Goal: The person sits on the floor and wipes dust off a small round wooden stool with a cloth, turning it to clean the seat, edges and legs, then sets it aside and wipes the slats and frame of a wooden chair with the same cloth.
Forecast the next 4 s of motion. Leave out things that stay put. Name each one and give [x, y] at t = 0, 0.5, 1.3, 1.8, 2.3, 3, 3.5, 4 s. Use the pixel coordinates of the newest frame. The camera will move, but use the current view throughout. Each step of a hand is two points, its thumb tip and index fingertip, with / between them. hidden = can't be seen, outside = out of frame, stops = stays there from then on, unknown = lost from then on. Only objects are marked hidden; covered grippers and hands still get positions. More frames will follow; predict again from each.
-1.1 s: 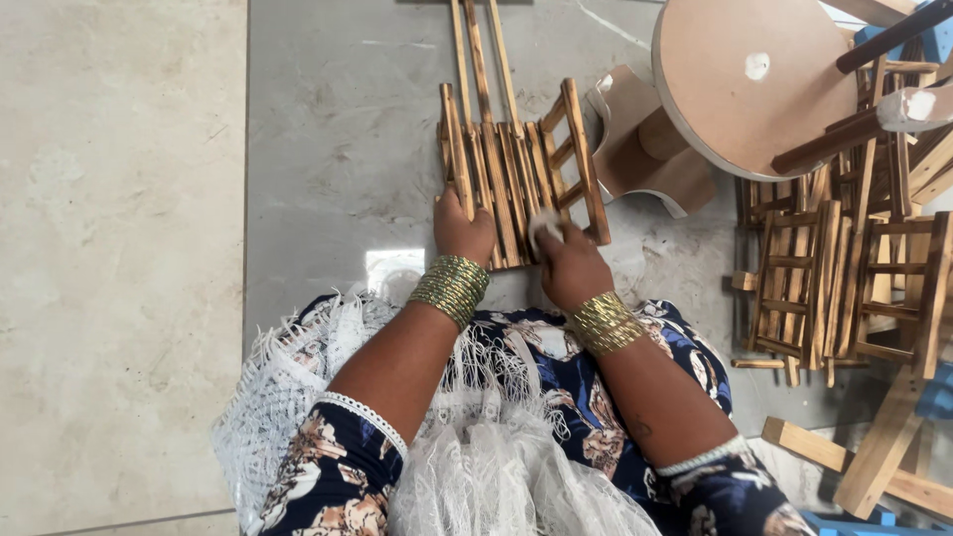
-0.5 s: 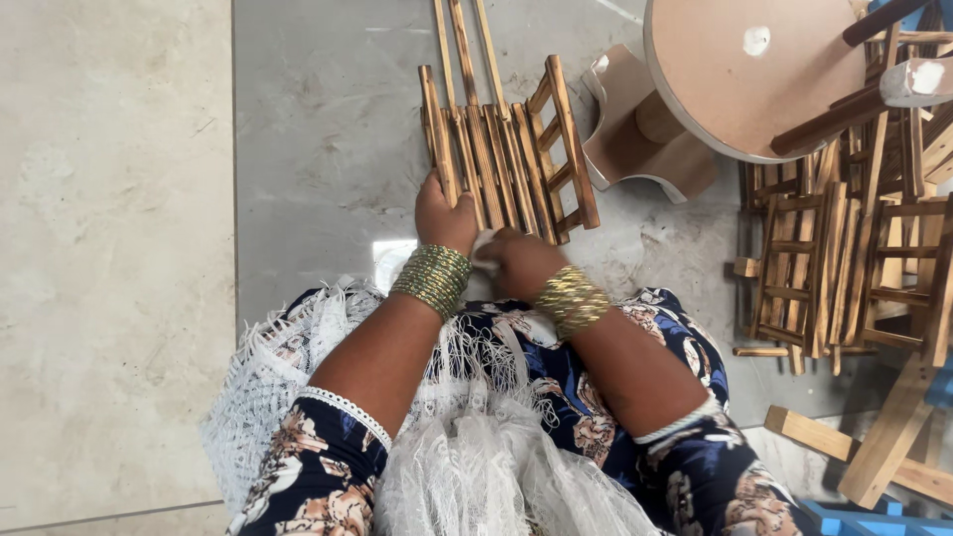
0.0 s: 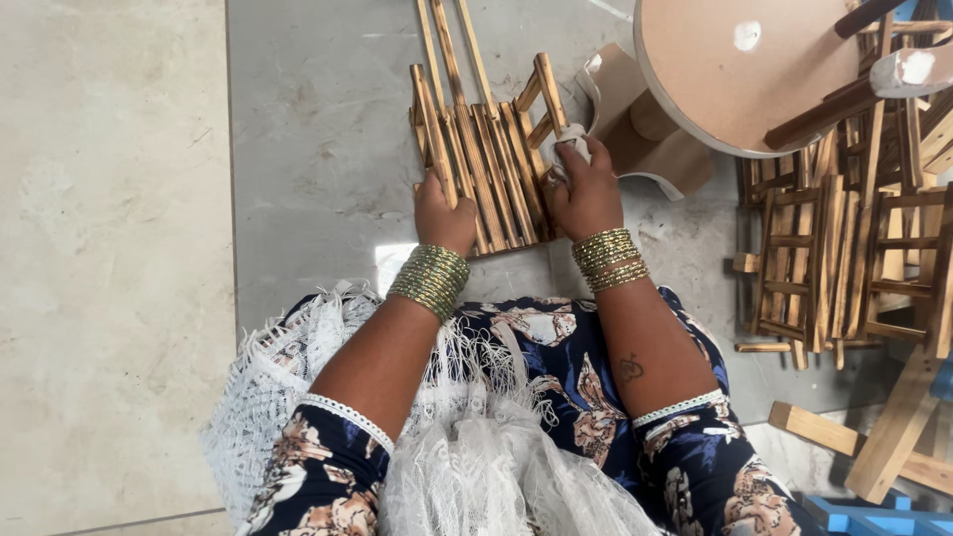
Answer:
small whitish cloth: [570, 146] [496, 174] [436, 96] [463, 199] [455, 167] [468, 183] [486, 206] [504, 230]
left hand: [463, 199]/[452, 168] [443, 165]/[456, 162] [449, 163]/[451, 158] [438, 175]/[419, 158] [456, 180]/[422, 154] [467, 196]/[426, 158] [469, 192]/[440, 177] [468, 179]/[456, 173]
right hand: [562, 183]/[559, 146] [495, 229]/[491, 191] [425, 87]/[436, 56] [475, 220]/[466, 190] [445, 207]/[448, 185] [454, 209]/[458, 188] [477, 242]/[470, 207] [509, 241]/[502, 219]

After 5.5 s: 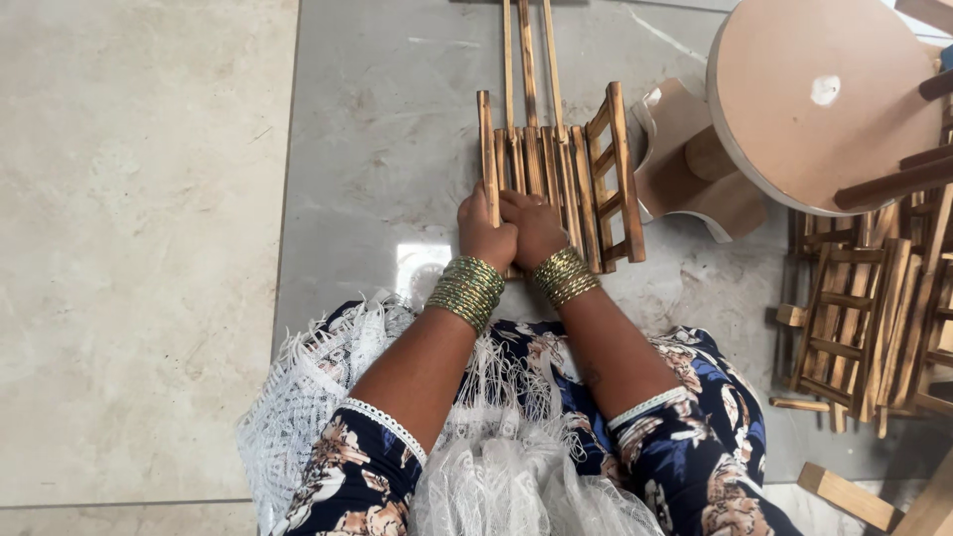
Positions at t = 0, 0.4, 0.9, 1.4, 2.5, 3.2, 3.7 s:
slatted wooden frame with side rails and long poles: [545, 186] [554, 191] [554, 191] [550, 194] [553, 199] [564, 203] [565, 202]
small whitish cloth: hidden [517, 146] [528, 150] [532, 235] [543, 264] hidden hidden
left hand: [504, 223]/[481, 174] [506, 228]/[487, 177] [508, 225]/[491, 179] [508, 225]/[489, 178] [510, 225]/[496, 178] [524, 223]/[513, 167] [521, 221]/[505, 172]
right hand: [496, 232]/[493, 207] [522, 163]/[504, 138] [527, 173]/[515, 144] [542, 253]/[527, 224] [540, 286]/[531, 255] [617, 148]/[612, 123] [551, 244]/[555, 207]

